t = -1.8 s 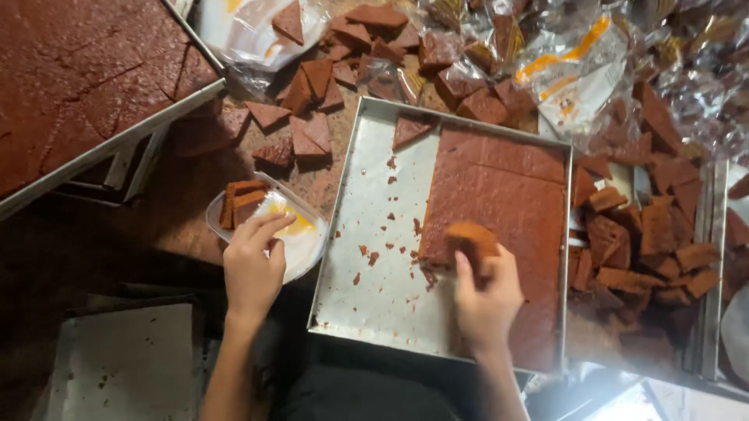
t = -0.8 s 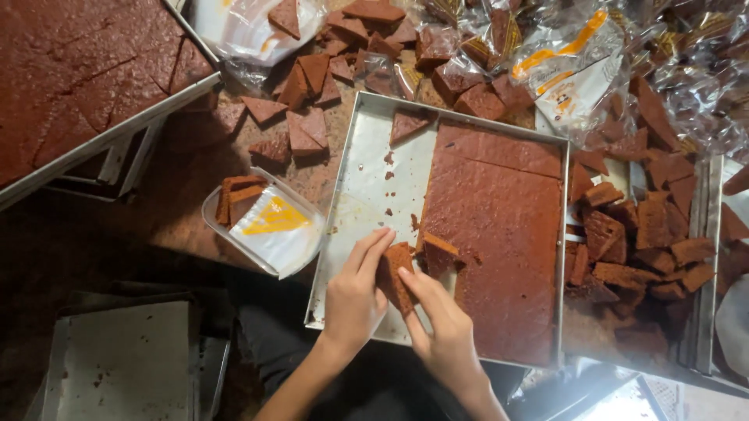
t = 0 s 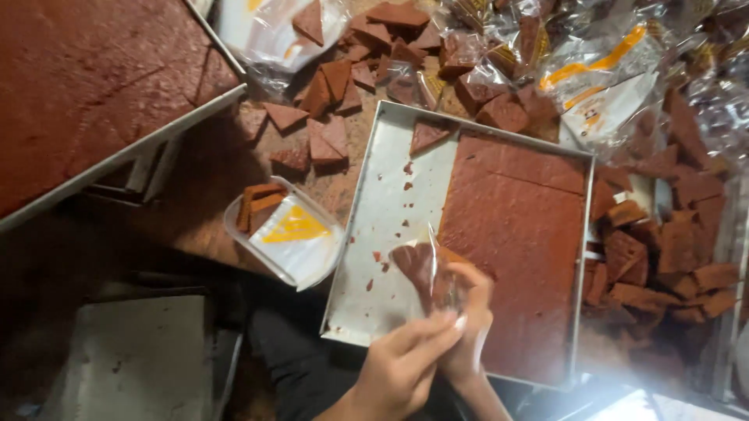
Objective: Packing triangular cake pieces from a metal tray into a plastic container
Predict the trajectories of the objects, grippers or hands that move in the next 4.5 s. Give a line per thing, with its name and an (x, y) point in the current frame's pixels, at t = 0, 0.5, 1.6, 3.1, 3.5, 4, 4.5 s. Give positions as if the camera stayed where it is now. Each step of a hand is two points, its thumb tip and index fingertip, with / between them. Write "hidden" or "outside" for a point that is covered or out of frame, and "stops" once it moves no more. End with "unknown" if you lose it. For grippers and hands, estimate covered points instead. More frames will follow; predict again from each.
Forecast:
triangular brown cake piece: (421, 269) (427, 294) hidden hidden hidden hidden hidden
triangular brown cake piece: (456, 260) (456, 260) (453, 278) (426, 265) (418, 253) hidden hidden
clear wrapper with yellow print: (424, 269) (434, 306) hidden hidden hidden hidden hidden
clear wrapper with yellow print: hidden (302, 225) (306, 229) (408, 206) (424, 241) hidden hidden
left hand: (433, 345)/(459, 328) (345, 254)/(350, 266) (338, 247)/(301, 270) (396, 273)/(422, 222) (426, 319)/(454, 305) (340, 252)/(322, 253) (338, 261)/(326, 263)
right hand: (436, 298)/(454, 271) (431, 272)/(430, 304) (441, 277)/(458, 264) (416, 276)/(434, 252) (434, 274)/(470, 246) (467, 209)/(493, 169) (437, 275)/(424, 261)

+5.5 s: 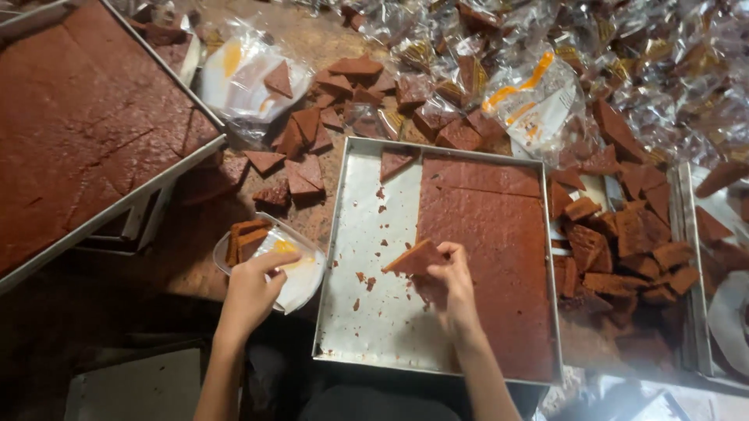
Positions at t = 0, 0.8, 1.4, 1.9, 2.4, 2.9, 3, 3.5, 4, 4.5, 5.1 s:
triangular brown cake piece: (415, 260) (391, 299) (436, 301) (400, 294) (371, 293) hidden hidden hidden hidden hidden hidden
triangular brown cake piece: (394, 163) (394, 163) (394, 163) (394, 163) (394, 163) (401, 167) (403, 167) (410, 172) (469, 250) (415, 266) (372, 293)
clear wrapper with yellow print: (288, 257) (329, 274) (365, 256) (382, 256) (376, 291) hidden hidden hidden hidden hidden hidden
clear wrapper with yellow print: hidden hidden hidden hidden hidden (276, 250) (276, 251) (277, 246) (284, 253) (285, 259) (335, 256)
left hand: (281, 276)/(302, 258) (331, 291)/(339, 271) (376, 284)/(385, 267) (399, 307)/(404, 260) (392, 346)/(412, 305) (319, 260)/(305, 272) (319, 261)/(303, 259) (297, 275)/(297, 267) (299, 280)/(301, 271) (280, 281)/(297, 276) (329, 303)/(339, 263)
right hand: (430, 269)/(441, 252) (405, 316)/(421, 285) (439, 324)/(468, 303) (404, 315)/(402, 295) (403, 305)/(384, 276) (358, 158)/(363, 144) (363, 162)/(369, 151) (411, 165)/(420, 158) (479, 252)/(484, 248) (429, 291)/(436, 250) (383, 315)/(400, 293)

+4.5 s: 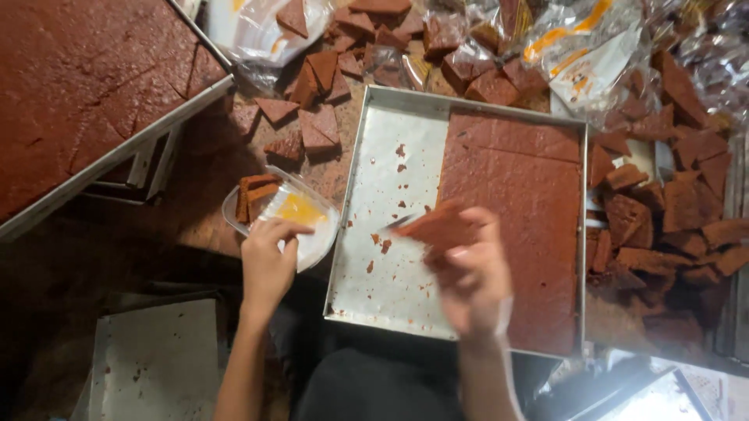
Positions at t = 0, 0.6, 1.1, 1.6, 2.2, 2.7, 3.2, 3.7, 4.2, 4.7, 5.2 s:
triangular brown cake piece: (440, 229) (392, 256) (398, 270) hidden hidden hidden hidden hidden hidden hidden hidden
triangular brown cake piece: hidden hidden hidden hidden hidden (495, 182) (447, 216) (356, 249) (368, 246) (414, 243) (416, 273)
clear wrapper with yellow print: (300, 215) (353, 213) (392, 240) hidden hidden hidden hidden hidden hidden hidden hidden
clear wrapper with yellow print: hidden hidden hidden hidden (290, 212) (290, 211) (287, 212) (293, 215) (336, 200) (396, 215) (423, 276)
left hand: (294, 238)/(312, 233) (345, 264)/(357, 221) (408, 270)/(408, 226) (339, 244)/(345, 227) (330, 231)/(322, 231) (310, 231)/(303, 236) (299, 237)/(307, 230) (308, 246)/(327, 227) (338, 256)/(353, 211) (380, 252)/(396, 211) (425, 335)/(455, 307)
right hand: (456, 256)/(466, 212) (404, 279)/(424, 256) (409, 280)/(406, 262) (580, 185)/(689, 157) (426, 203)/(450, 192) (494, 183)/(518, 176) (459, 223)/(470, 212) (370, 271)/(387, 247) (367, 272)/(382, 249) (404, 260)/(425, 249) (428, 275)/(412, 258)

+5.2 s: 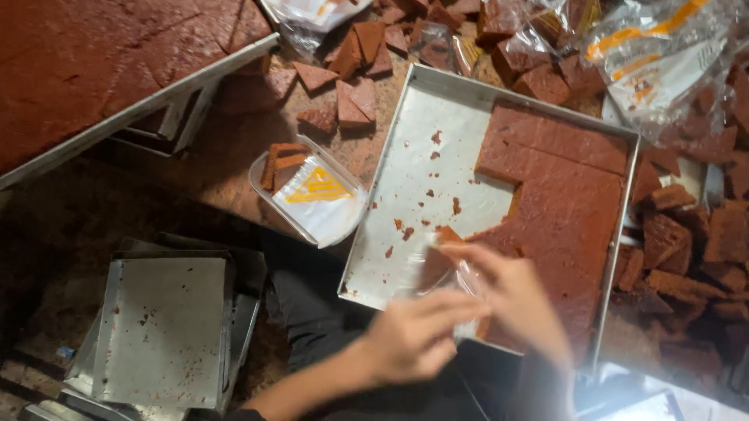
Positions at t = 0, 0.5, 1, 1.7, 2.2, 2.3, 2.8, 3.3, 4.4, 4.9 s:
triangular brown cake piece: (448, 236) (445, 236) (446, 240) (454, 242) (451, 254) (447, 252) (498, 239) hidden hidden hidden
triangular brown cake piece: hidden hidden hidden hidden hidden hidden hidden hidden (459, 212) (411, 230)
clear wrapper with yellow print: hidden (324, 187) (322, 187) (384, 201) (427, 214) (438, 219) (502, 234) hidden hidden hidden
left hand: (447, 334)/(485, 311) (363, 205)/(325, 221) (334, 213)/(331, 210) (393, 243)/(411, 224) (414, 253)/(443, 224) (420, 259)/(447, 221) (428, 287)/(447, 267) (359, 209)/(331, 215) (323, 222)/(321, 227) (317, 219)/(339, 204)
right hand: (456, 273)/(440, 252) (432, 266)/(449, 232) (444, 264)/(456, 236) (442, 246)/(457, 228) (464, 282)/(467, 272) (454, 283)/(454, 271) (522, 233)/(510, 227) (467, 172)/(483, 163) (470, 212)/(482, 211) (417, 247)/(432, 231)

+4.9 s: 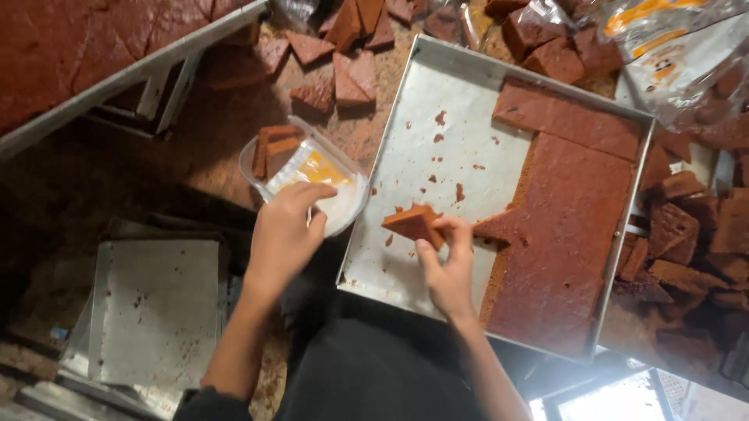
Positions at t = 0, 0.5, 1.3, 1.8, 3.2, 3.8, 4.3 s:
triangular brown cake piece: (414, 223) (425, 206) hidden hidden hidden hidden hidden
triangular brown cake piece: hidden hidden (426, 220) (445, 231) (490, 200) (458, 191) hidden
clear wrapper with yellow print: (318, 178) (434, 215) hidden hidden hidden hidden hidden
clear wrapper with yellow print: hidden hidden (320, 178) (318, 175) (460, 154) (463, 190) hidden
left hand: (315, 212)/(338, 196) (423, 273)/(444, 259) (361, 206)/(341, 213) (331, 206)/(324, 204) (460, 207)/(493, 168) (482, 251)/(523, 231) (368, 178)/(364, 159)
right hand: (420, 241)/(436, 224) (440, 239)/(465, 226) (414, 232)/(436, 224) (437, 239)/(459, 230) (485, 227)/(484, 200) (475, 232)/(523, 184) (660, 147)/outside

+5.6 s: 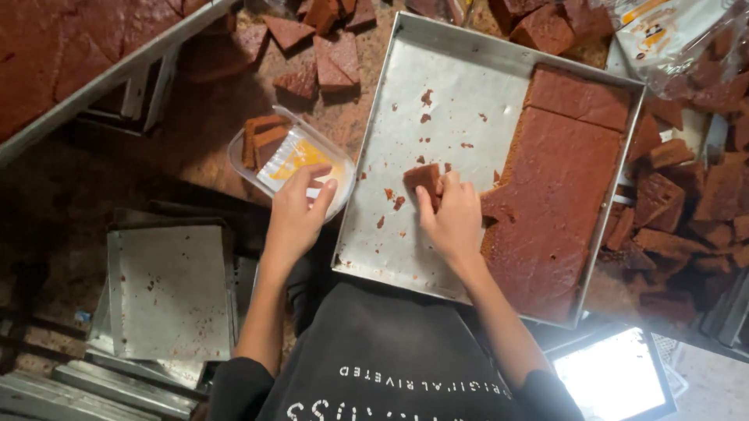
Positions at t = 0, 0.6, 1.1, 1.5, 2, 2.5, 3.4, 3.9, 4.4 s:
triangular brown cake piece: (423, 182) (418, 191) (385, 213) (400, 222) hidden hidden hidden hidden hidden
triangular brown cake piece: (496, 206) (496, 206) (496, 206) (496, 206) (496, 206) (479, 211) (395, 212) (381, 203) (415, 205)
clear wrapper with yellow print: (301, 163) (304, 165) (312, 169) (387, 186) hidden hidden hidden hidden hidden
clear wrapper with yellow print: hidden hidden hidden hidden (301, 168) (304, 166) (303, 171) (341, 174) (415, 213)
left hand: (335, 183)/(329, 168) (322, 196)/(320, 184) (331, 204)/(345, 183) (396, 227)/(401, 195) (350, 183)/(338, 171) (348, 173)/(327, 196) (318, 190)/(314, 184) (350, 210)/(363, 185) (432, 281)/(463, 268)
right hand: (417, 192)/(440, 195) (420, 201)/(443, 188) (387, 236)/(403, 208) (402, 236)/(402, 217) (635, 176)/outside (461, 219)/(485, 213) (402, 229)/(412, 185) (362, 222)/(392, 192) (436, 210)/(449, 193)

